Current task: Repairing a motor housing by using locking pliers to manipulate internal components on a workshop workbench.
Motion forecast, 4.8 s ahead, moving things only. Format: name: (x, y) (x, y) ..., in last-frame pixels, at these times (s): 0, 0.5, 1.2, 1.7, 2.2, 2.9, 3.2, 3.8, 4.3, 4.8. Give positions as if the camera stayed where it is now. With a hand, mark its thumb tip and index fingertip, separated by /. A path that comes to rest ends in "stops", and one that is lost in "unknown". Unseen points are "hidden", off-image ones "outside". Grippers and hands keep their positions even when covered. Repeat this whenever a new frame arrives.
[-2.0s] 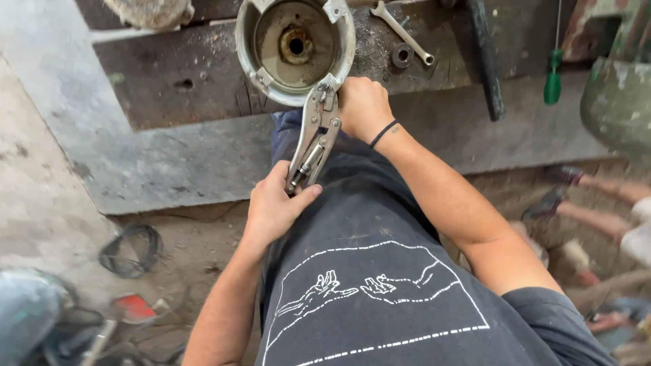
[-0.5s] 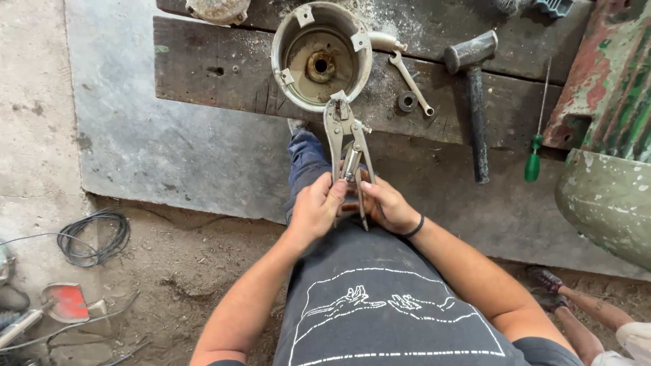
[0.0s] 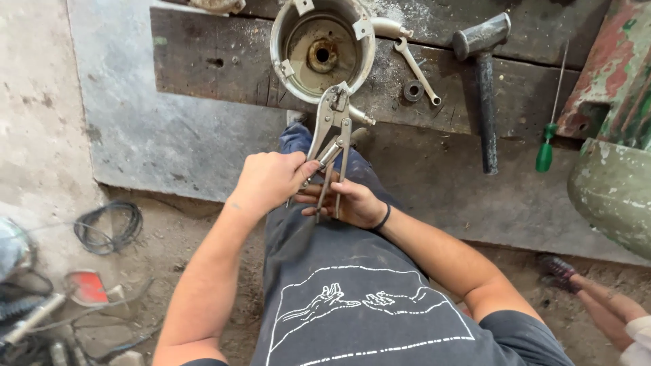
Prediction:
steel locking pliers: (332, 142) (305, 139) (291, 134) (294, 135) (311, 144) (370, 140) (376, 142) (393, 115) (384, 131) (372, 147)
round metal motor housing with pipe fittings: (322, 50) (322, 50) (319, 58) (319, 57) (323, 61) (332, 61) (314, 81) (312, 88) (316, 88) (320, 85)
left hand: (316, 161)/(293, 172) (273, 153)/(259, 150) (351, 73)/(365, 40) (350, 74)/(365, 40) (338, 73)/(369, 41) (360, 59)/(377, 26) (340, 46)/(327, 31) (353, 4)/(353, 1) outside/(344, 11) (378, 14)/(367, 25)
right hand: (333, 185)/(310, 170) (296, 175)/(269, 161) (270, 151)/(244, 138) (269, 138)/(247, 149) (283, 156)/(273, 171) (359, 176)/(361, 189) (386, 177)/(386, 174) (418, 141)/(427, 114) (412, 144)/(419, 154) (376, 154)/(390, 173)

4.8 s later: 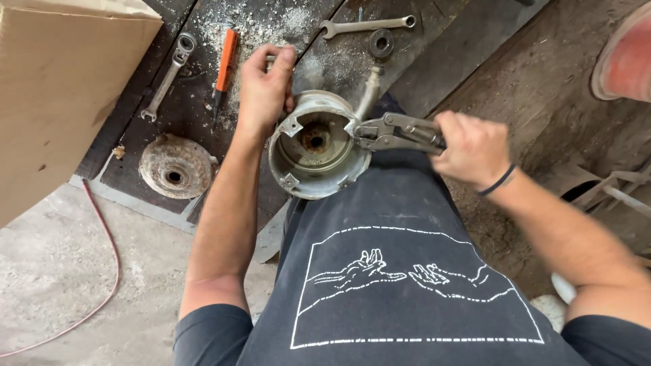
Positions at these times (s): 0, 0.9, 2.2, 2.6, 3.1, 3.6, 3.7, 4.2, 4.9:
steel locking pliers: (405, 134) (403, 108) (380, 101) (393, 113) (417, 130) (403, 84) (382, 75) (397, 79) (410, 98)
round metal motor housing with pipe fittings: (318, 144) (325, 146) (333, 147) (334, 152) (329, 153) (337, 130) (329, 116) (319, 145) (322, 141)
left hand: (290, 52)/(292, 65) (338, 45)/(337, 48) (360, 52)/(355, 62) (378, 56)/(367, 66) (351, 51)/(343, 67) (376, 32)/(367, 42) (368, 15)/(356, 24) (339, 40)/(337, 41) (325, 36)/(326, 46)
right hand: (415, 141)/(440, 133) (447, 61)/(455, 71) (390, 43)/(377, 52) (394, 58)/(401, 66) (469, 120)/(462, 108) (439, 49)/(421, 46) (417, 26)/(382, 29) (437, 52)/(419, 48) (450, 102)/(438, 79)

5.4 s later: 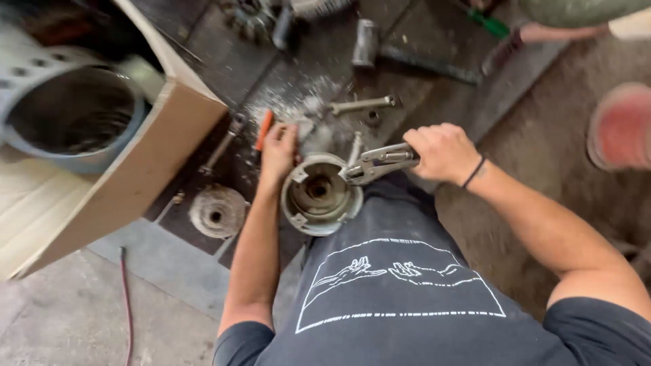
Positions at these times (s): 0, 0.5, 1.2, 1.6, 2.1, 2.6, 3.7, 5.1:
steel locking pliers: (384, 162) (379, 149) (380, 144) (375, 150) (361, 160) hidden (366, 150) (391, 169)
round metal motor housing with pipe fittings: (320, 193) (337, 193) (341, 195) (341, 194) (346, 198) (348, 195) (348, 200) (329, 154)
left hand: (296, 129)/(294, 133) (350, 123)/(348, 124) (363, 123)/(356, 129) (363, 122)/(354, 132) (365, 128)/(369, 127) (362, 122)/(356, 132) (360, 128)/(358, 134) (312, 106)/(314, 106)
right hand: (412, 161)/(413, 146) (373, 115)/(380, 122) (387, 116)/(389, 88) (366, 103)/(373, 108) (339, 117)/(354, 121) (290, 197)/(276, 169) (345, 128)/(358, 124) (407, 243)/(406, 229)

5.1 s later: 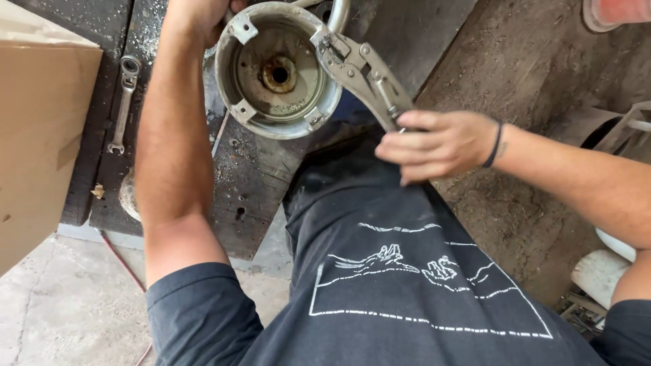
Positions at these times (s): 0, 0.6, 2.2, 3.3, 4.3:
steel locking pliers: (368, 81) (395, 103) hidden (395, 32) (317, 99)
round metal motor housing with pipe fittings: (279, 71) (299, 114) (321, 106) (310, 115) (323, 91)
left hand: outside (244, 14)/(245, 35) outside/(310, 11) (271, 11)/(277, 26) outside
right hand: (401, 184)/(398, 164) (436, 148)/(435, 101) unknown

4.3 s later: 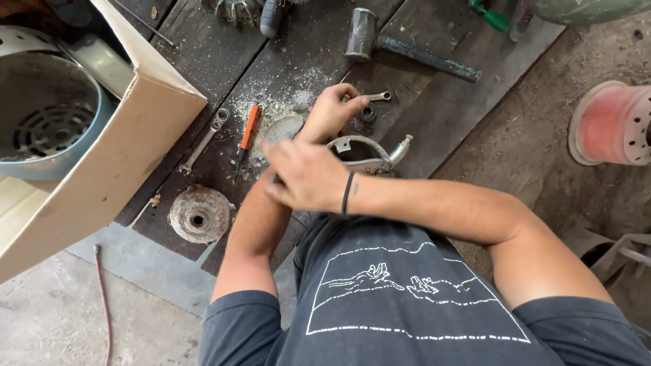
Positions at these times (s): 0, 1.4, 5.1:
steel locking pliers: (356, 166) (405, 124) (312, 140)
round metal motor housing with pipe fittings: (353, 163) (322, 145) (316, 133)
left hand: (365, 98)/(357, 99) (292, 72)/(290, 84) (308, 74)/(302, 77)
right hand: (265, 182)/(262, 136) (446, 162)/(466, 135) (242, 201)/(220, 157)

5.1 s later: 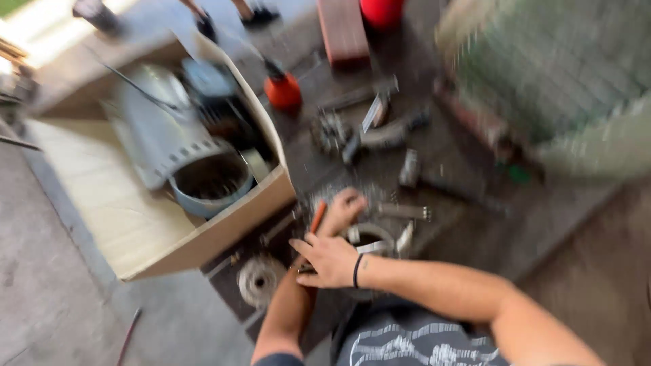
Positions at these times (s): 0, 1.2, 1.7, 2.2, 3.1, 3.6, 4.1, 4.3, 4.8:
steel locking pliers: (364, 249) (416, 280) (434, 213) (375, 252) (424, 278) (434, 260) (437, 246) (442, 232) (439, 242)
round metal motor housing with pipe fittings: (366, 249) (371, 265) (374, 266) (376, 257) (369, 264) (377, 266) stops
left hand: (369, 205)/(363, 207) (341, 211)/(343, 214) (350, 211)/(349, 217) (353, 205)/(354, 209) (352, 210)/(347, 211) (428, 306)/(428, 298) (500, 286)/(496, 277) (468, 283)/(465, 276) (413, 284)/(377, 260)
right hand: (301, 284)/(295, 247) (416, 344)/(441, 295) (481, 199)/(442, 193) (312, 287)/(311, 251) (448, 308)/(452, 283) (482, 268)/(464, 258) (461, 240)/(441, 229) (454, 225)/(438, 218) (467, 259)/(444, 226)

